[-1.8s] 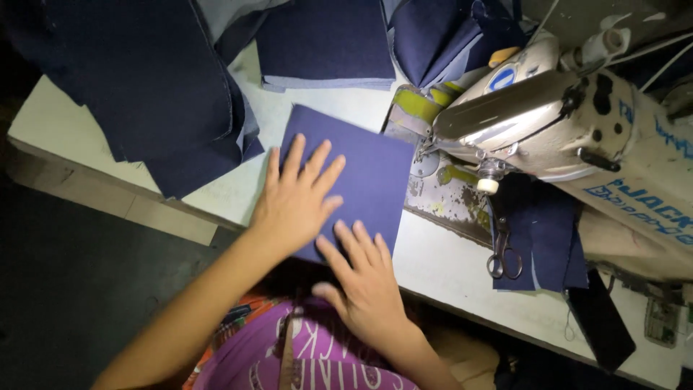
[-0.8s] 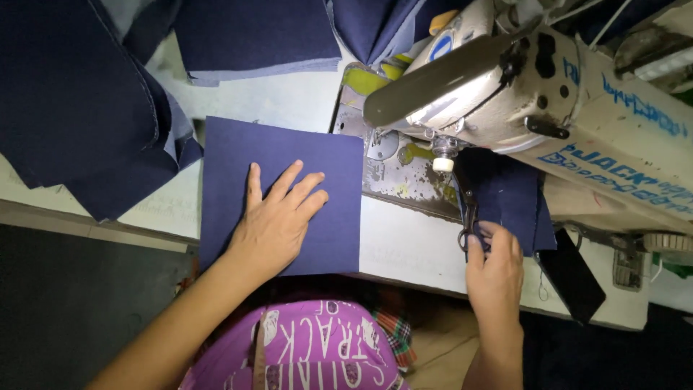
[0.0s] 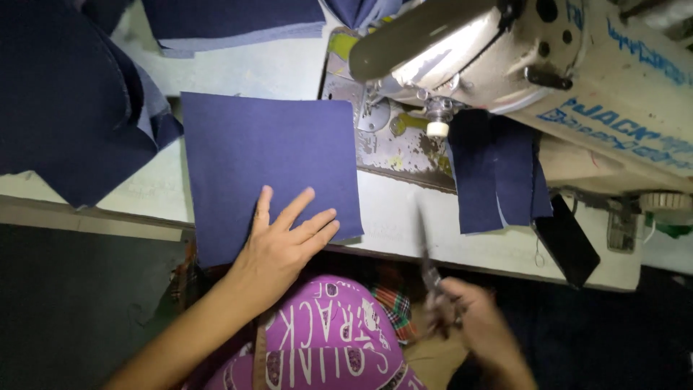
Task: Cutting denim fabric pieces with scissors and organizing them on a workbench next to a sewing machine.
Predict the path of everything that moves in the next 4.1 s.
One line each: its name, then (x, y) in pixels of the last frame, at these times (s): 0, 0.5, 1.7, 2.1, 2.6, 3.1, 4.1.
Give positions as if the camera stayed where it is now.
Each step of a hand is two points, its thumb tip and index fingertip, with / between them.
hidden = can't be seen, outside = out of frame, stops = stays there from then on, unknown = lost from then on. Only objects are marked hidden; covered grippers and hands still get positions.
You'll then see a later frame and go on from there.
metal scissors: (430, 271) (373, 288) (368, 272) (369, 266) (370, 262) (374, 251) (378, 226)
large denim square: (273, 173) (272, 185) (280, 196) (283, 207) (286, 215) (295, 210) (296, 217)
left hand: (306, 238)/(335, 224) (301, 248)/(343, 238) (318, 275)/(347, 257) (313, 288)/(346, 267) (313, 300)/(349, 277) (312, 218)/(321, 177) (314, 234)/(321, 190)
right hand: (432, 296)/(428, 308) (369, 319)/(376, 326) (358, 306)/(354, 305) (360, 296)/(357, 300) (366, 285)/(360, 300) (376, 269)/(369, 290) (385, 244)/(371, 267)

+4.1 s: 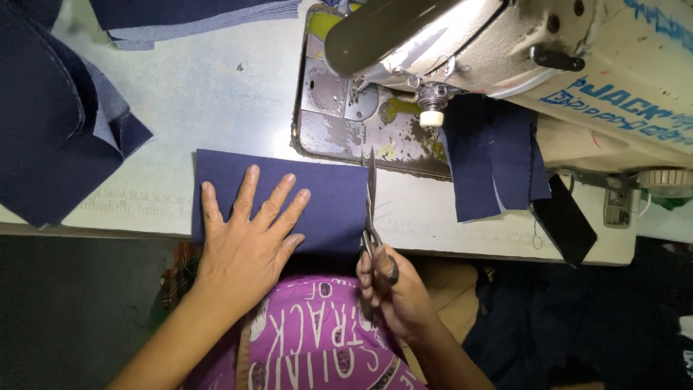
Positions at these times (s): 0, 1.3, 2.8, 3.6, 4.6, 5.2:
metal scissors: (371, 227) (455, 187) stops
large denim square: (281, 225) (285, 197) stops
left hand: (303, 241)/(308, 193) (135, 179)/(146, 160) outside (200, 165)/(150, 110) (194, 191)/(167, 159) (194, 183)/(179, 184)
right hand: (379, 246)/(366, 270) (332, 242)/(347, 196) (334, 239)/(343, 199) (325, 216)/(335, 182) (341, 200)/(350, 186) (341, 190)/(345, 192)

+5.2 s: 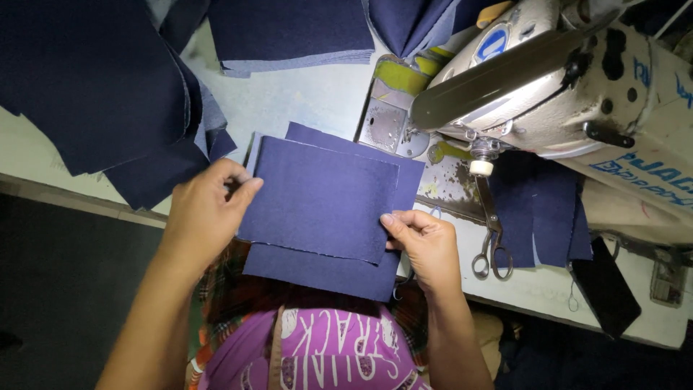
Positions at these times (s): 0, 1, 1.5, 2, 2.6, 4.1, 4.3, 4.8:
metal scissors: (493, 230) (493, 230) (493, 230) (493, 230) (493, 230) (485, 301) (435, 322) (380, 295)
large denim square: (334, 217) (334, 217) (334, 217) (334, 217) (334, 217) (330, 188) stops
smaller denim rectangle: (319, 198) (317, 200) (332, 202) (345, 192) (346, 189) (306, 189) stops
thin denim trimming: (430, 224) (430, 224) (430, 224) (430, 224) (430, 224) (430, 224) (426, 247) (415, 243)
left hand: (263, 191)/(250, 190) (240, 171)/(230, 164) (265, 190)/(250, 178) (293, 170)/(281, 141) (296, 168)/(275, 134) (305, 260)/(358, 249) (308, 265)/(356, 252) (315, 268)/(355, 255)
right hand: (385, 217)/(387, 219) (389, 212)/(404, 204) (403, 212)/(411, 197) (405, 207)/(407, 194) (404, 205)/(411, 186) (466, 330)/(474, 335) (442, 350)/(429, 364) (378, 335)/(384, 339)

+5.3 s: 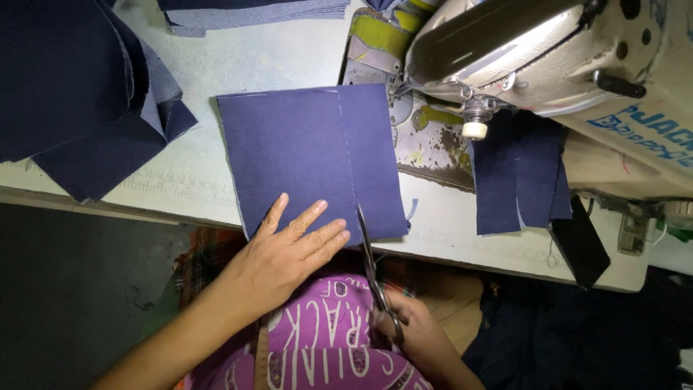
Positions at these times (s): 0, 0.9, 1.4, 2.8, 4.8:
metal scissors: (370, 273) (368, 258) (368, 255) (374, 224) (440, 169)
large denim square: (314, 166) (323, 183) (329, 200) (325, 206) hidden
smaller denim rectangle: (290, 168) (300, 185) (305, 194) (314, 205) hidden
black smartphone: (579, 243) (579, 243) (579, 243) (579, 243) (577, 228)
left hand: (306, 253)/(346, 237) (312, 276)/(351, 255) (322, 234)/(338, 246) (302, 204)/(317, 170) (321, 172)/(323, 131)
right hand: (368, 312)/(376, 326) (367, 292)/(371, 306) (367, 292)/(373, 306) (379, 247)/(369, 266) (586, 258)/(613, 221)

